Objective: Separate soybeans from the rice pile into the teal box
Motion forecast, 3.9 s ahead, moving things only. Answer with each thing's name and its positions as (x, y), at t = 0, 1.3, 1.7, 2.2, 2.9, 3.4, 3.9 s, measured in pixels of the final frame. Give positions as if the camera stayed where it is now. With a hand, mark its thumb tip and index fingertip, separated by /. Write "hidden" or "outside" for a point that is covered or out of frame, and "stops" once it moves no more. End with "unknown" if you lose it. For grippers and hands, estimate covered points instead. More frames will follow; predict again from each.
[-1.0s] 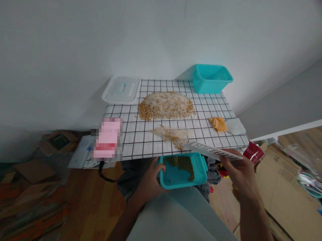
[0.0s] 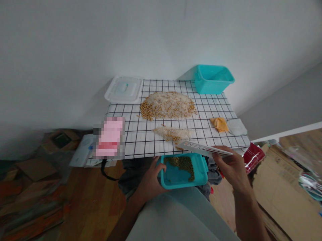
white slotted plastic scraper: (204, 149) (212, 156) (214, 152) (218, 149) (214, 148) (210, 150) (206, 152)
right hand: (213, 153)/(210, 150) (220, 161)/(217, 156) (223, 158)/(220, 153) (225, 154)/(223, 150) (222, 154)/(219, 150) (218, 155)/(214, 152) (216, 157)/(212, 154)

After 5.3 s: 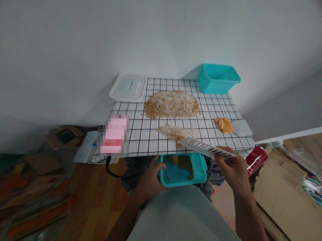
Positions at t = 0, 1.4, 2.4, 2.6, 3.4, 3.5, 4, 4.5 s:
white slotted plastic scraper: (207, 148) (205, 155) (199, 147) (199, 151) (212, 148) (212, 148) (208, 150) (217, 154)
right hand: (216, 154)/(212, 150) (214, 158)/(210, 155) (209, 153)/(205, 150) (208, 156)/(204, 153) (221, 153)/(218, 150) (221, 154)/(217, 151) (216, 155)/(212, 151) (226, 160)/(222, 155)

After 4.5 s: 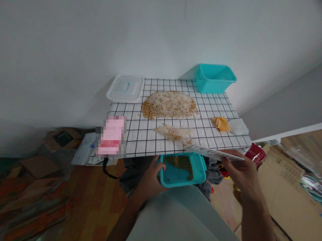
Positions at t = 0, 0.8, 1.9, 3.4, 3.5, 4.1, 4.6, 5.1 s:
white slotted plastic scraper: (213, 153) (211, 148) (209, 149) (222, 153) (222, 154) (220, 149) (217, 149) (217, 150)
right hand: (222, 158)/(218, 154) (219, 154)/(216, 150) (218, 154)/(214, 151) (229, 159)/(226, 153) (229, 160)/(226, 154) (229, 155)/(226, 150) (226, 155)/(222, 150) (226, 155)/(222, 151)

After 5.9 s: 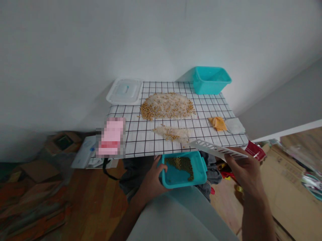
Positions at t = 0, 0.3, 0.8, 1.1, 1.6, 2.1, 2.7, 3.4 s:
white slotted plastic scraper: (218, 149) (212, 150) (212, 150) (217, 149) (215, 147) (215, 148) (213, 150) (202, 147)
right hand: (226, 156)/(223, 151) (222, 155)/(217, 151) (221, 155)/(217, 152) (225, 154)/(222, 150) (223, 152)/(220, 148) (223, 154)/(220, 149) (222, 156)/(218, 152) (213, 149)/(210, 147)

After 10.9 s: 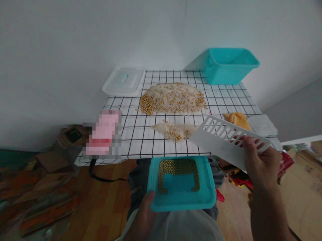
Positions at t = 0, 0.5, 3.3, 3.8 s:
white slotted plastic scraper: (230, 142) (222, 139) (208, 145) (200, 121)
left hand: (155, 189)/(162, 182) (158, 186)/(163, 181) (162, 179)/(165, 173) (157, 183)/(163, 179)
right hand: (245, 138)/(238, 144) (237, 133)/(230, 139) (222, 138)/(220, 145) (214, 111)/(207, 117)

